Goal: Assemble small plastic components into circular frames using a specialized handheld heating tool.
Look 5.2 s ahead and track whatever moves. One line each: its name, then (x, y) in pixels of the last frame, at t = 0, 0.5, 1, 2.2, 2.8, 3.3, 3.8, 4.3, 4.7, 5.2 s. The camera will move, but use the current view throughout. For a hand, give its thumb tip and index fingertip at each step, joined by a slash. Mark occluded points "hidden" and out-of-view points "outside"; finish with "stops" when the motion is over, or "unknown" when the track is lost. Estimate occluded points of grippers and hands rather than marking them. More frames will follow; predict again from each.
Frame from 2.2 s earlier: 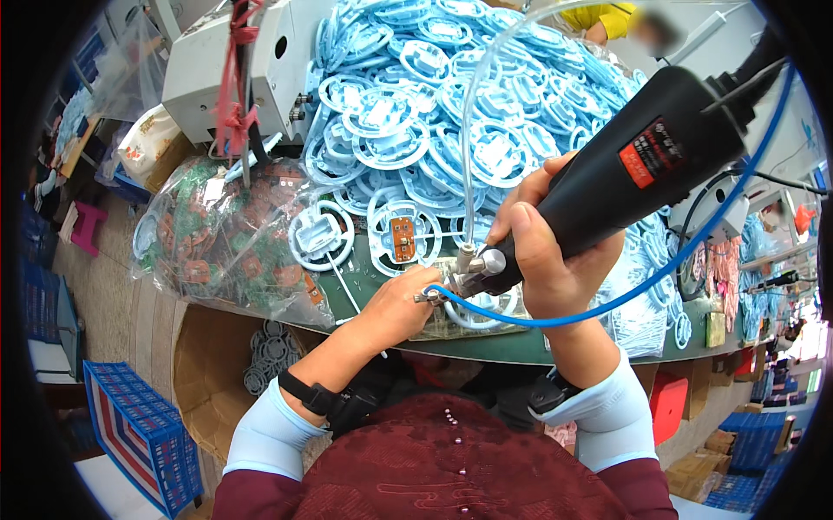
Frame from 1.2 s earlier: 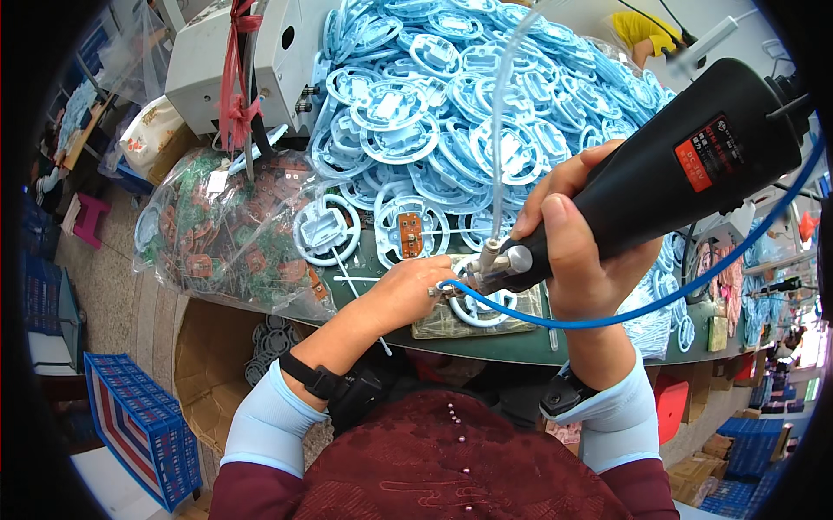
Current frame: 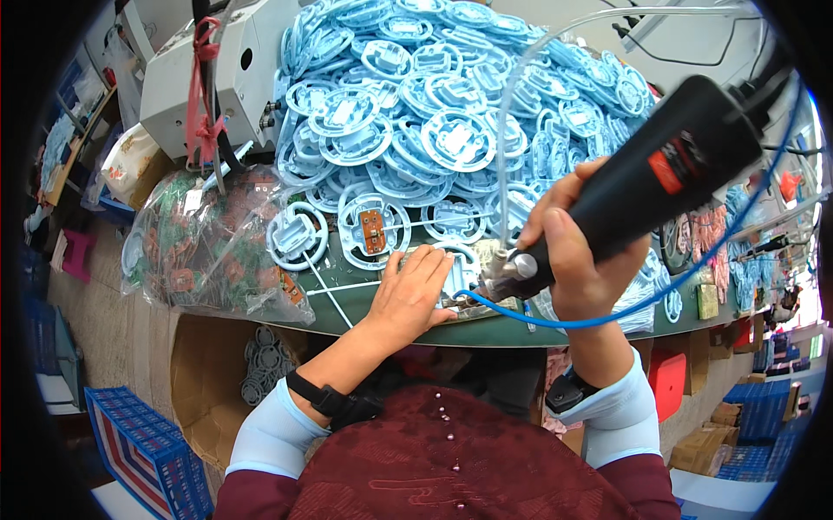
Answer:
black electric screwdriver: (638, 182) (684, 150) (656, 146) (600, 84) (631, 87) stops
light blue circular frame with rod: (446, 274) (449, 276) (452, 278) (451, 278) (451, 314) (438, 338) (429, 348) (434, 311) (456, 271) (453, 272)
light blue round cover: hidden hidden hidden hidden hidden hidden hidden (578, 262) (575, 242) (569, 266)
thin light blue plastic rod: (419, 224) (419, 224) (419, 224) (419, 224) (419, 224) (419, 224) (419, 224) (419, 224) (419, 224) (418, 270)
left hand: (449, 316)/(454, 259) (449, 294)/(449, 251) (456, 316)/(454, 258) (450, 310)/(449, 257) (438, 345)/(442, 286) (439, 362)/(424, 305) (426, 371)/(398, 317) (422, 341)/(417, 296) (444, 302)/(451, 260) (356, 232)/(345, 232)
right hand: (556, 212)/(586, 158) (631, 154)/(642, 106) (571, 173)/(593, 140) (538, 120)/(578, 89) (476, 353)/(464, 344) (468, 364)/(460, 358) (460, 356)/(454, 355) (605, 279)/(595, 284) (586, 264)/(587, 259) (585, 272)/(600, 268)

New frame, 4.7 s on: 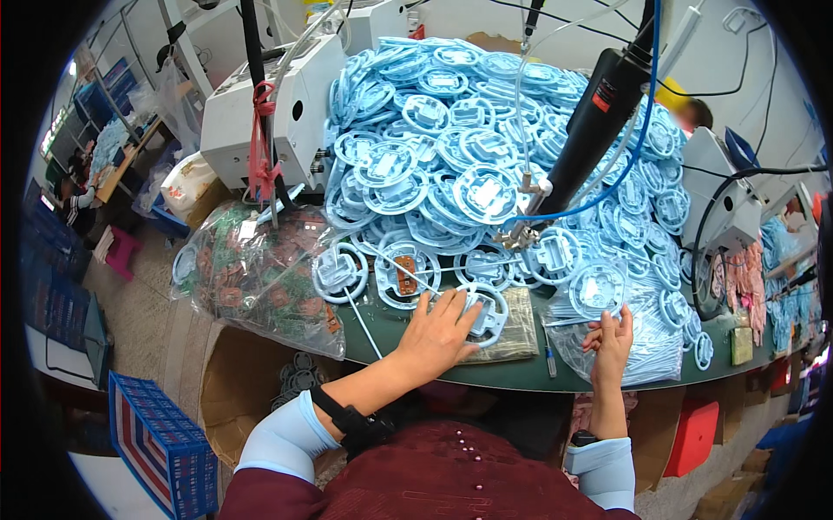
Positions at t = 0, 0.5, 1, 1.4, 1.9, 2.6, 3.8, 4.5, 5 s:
black electric screwdriver: (592, 130) (592, 130) (592, 130) (592, 130) (594, 134) (629, 165) (536, 170) (545, 166) (601, 209)
light blue circular frame with rod: (476, 316) (472, 316) (472, 316) (441, 284) stops
light blue circular frame: (407, 273) (407, 273) (300, 225) (340, 342) (479, 331) stops
light blue round cover: (597, 290) (592, 314) (563, 334) stops
small brown circuit board: (406, 274) (406, 274) (300, 226) (337, 341) (479, 329) stops
thin light blue plastic rod: (450, 269) (446, 312) (441, 358) (437, 395) (556, 340) (536, 351) stops
left hand: (467, 344)/(475, 305) (390, 275)/(380, 274) (276, 245)/(267, 240) (311, 329)/(314, 319) (460, 328)/(452, 313) (453, 332)/(452, 306) (467, 360)/(469, 318) (466, 359)/(470, 320) (460, 350)/(466, 306)
right hand: (607, 312)/(610, 306) (608, 319)/(624, 315) (486, 364)/(504, 318) (445, 317)/(454, 276) (564, 192)/(571, 147) (617, 171)/(612, 114) (545, 191)/(553, 153) (529, 190)/(542, 154) (597, 219)/(602, 164)

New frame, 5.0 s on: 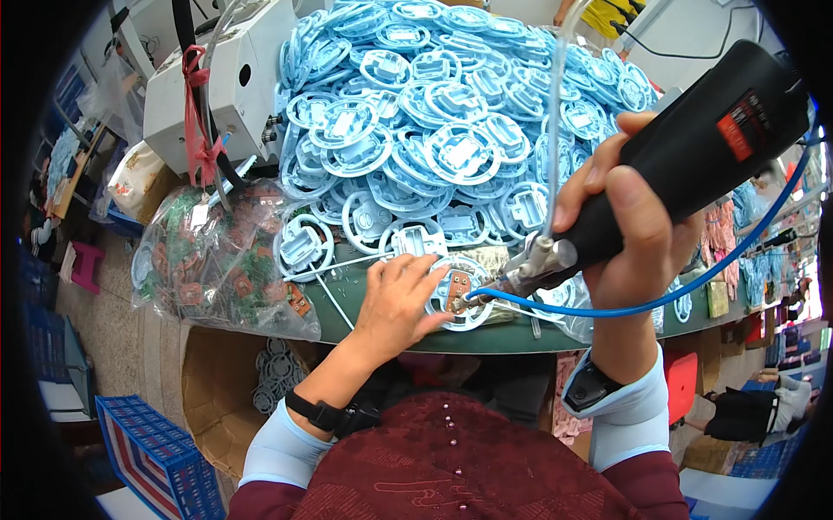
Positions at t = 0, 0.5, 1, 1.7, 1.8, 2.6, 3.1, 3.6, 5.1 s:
black electric screwdriver: (670, 162) (642, 178) (685, 163) (635, 163) (635, 163) (642, 158) (629, 155) (617, 143) (627, 160)
left hand: (443, 317)/(446, 271) (452, 331)/(460, 282) (448, 305)/(447, 289) (452, 328)/(460, 278) (452, 328)/(460, 277) (453, 326)/(457, 282) (453, 326)/(457, 277) (455, 323)/(452, 287) (453, 329)/(460, 274)
right hand: (620, 172)/(615, 112) (568, 204)/(577, 146) (651, 161)/(639, 96) (582, 176)/(586, 130) (579, 176)/(584, 130) (585, 173)/(594, 121) (567, 178)/(574, 126) (558, 164)/(571, 122) (546, 199)/(558, 138)

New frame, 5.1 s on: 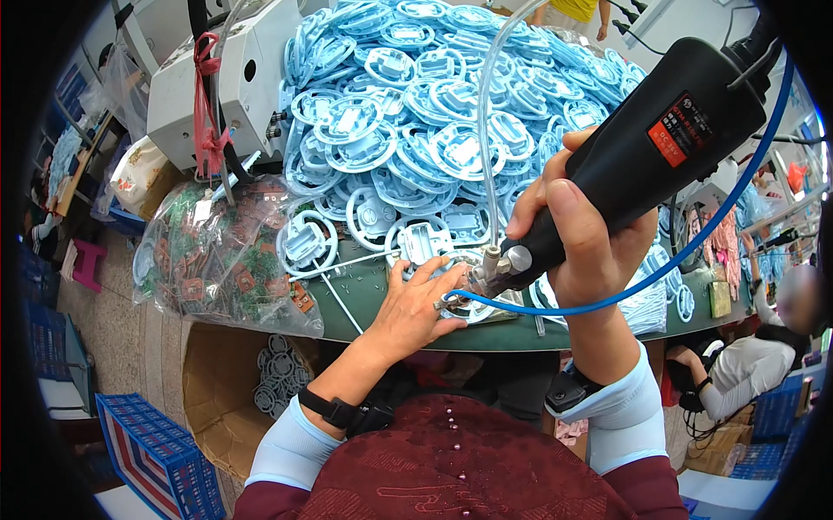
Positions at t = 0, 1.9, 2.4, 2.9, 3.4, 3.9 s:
black electric screwdriver: (631, 153) (630, 82) stops
light blue circular frame: (466, 287) (473, 295) (474, 288) (490, 281) (466, 278) (457, 281)
small brown circuit board: hidden (473, 294) (471, 288) (490, 281) (463, 278) (458, 280)
thin light blue plastic rod: hidden (548, 328) (520, 311) (522, 288) (523, 263) (523, 239)
right hand: (554, 188)/(564, 130) (633, 232)/(657, 210) (511, 305)/(521, 279) (518, 300)/(526, 294) (523, 274)/(523, 256) (448, 291)/(474, 277)

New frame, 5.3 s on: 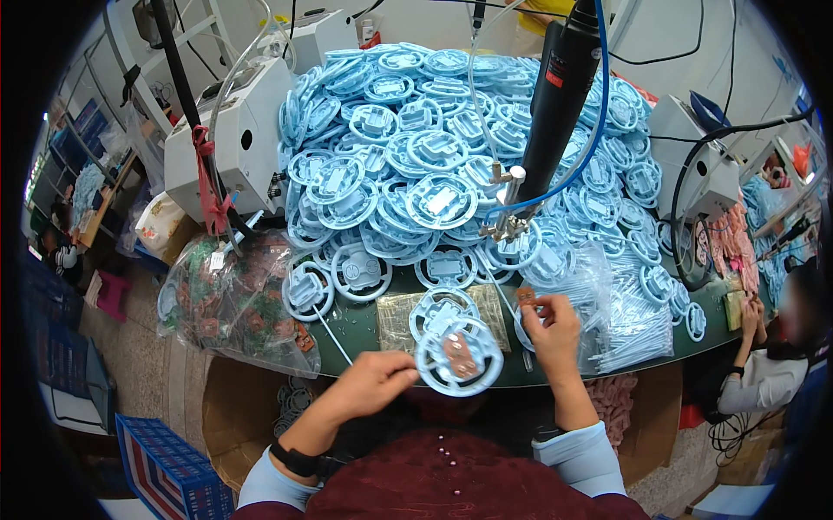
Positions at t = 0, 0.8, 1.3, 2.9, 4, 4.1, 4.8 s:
black electric screwdriver: (552, 110) (552, 110) (552, 110) (552, 110) (638, 66) (621, 87) (525, 159)
light blue circular frame with rod: (458, 355) (458, 340) (441, 308) (427, 329) (443, 310) (443, 310) (445, 332)
light blue round cover: hidden hidden hidden (496, 323) (495, 318) (493, 319) (475, 321)
small brown circuit board: (526, 298) (497, 300) (485, 291) (485, 291) (485, 291) (485, 291) hidden
left hand: (415, 374)/(417, 368) (420, 358)/(420, 353) (409, 328)/(406, 324) (392, 346)/(399, 319) (504, 360)/(505, 316) (495, 365)/(497, 322) (419, 362)/(428, 349)
right hand: (526, 310)/(536, 304) (505, 307)/(517, 295) (632, 273)/(640, 268) (554, 249)/(561, 230) (596, 55)/(597, 13) (582, 84)/(584, 36) (470, 198)/(483, 141)

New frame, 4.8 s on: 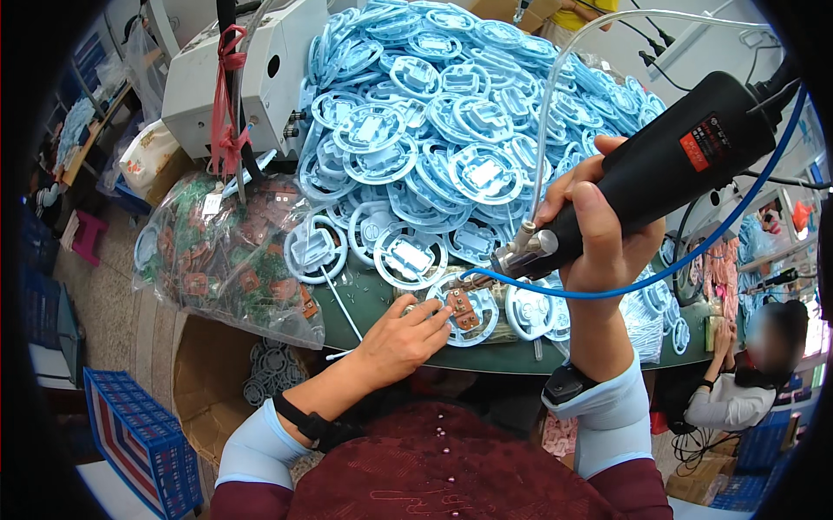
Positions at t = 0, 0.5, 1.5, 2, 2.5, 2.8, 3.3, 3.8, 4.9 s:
black electric screwdriver: (651, 169) (629, 163) (632, 171) (630, 169) (631, 163) (619, 150) (707, 173) (633, 172) (622, 157)
right hand: (582, 187)/(595, 132) (563, 184)/(577, 137) (567, 190)/(581, 143) (568, 189)/(580, 143) (562, 191)/(575, 146) (536, 189)/(561, 147) (654, 176)/(652, 103) (553, 196)/(574, 137) (541, 190)/(558, 140)

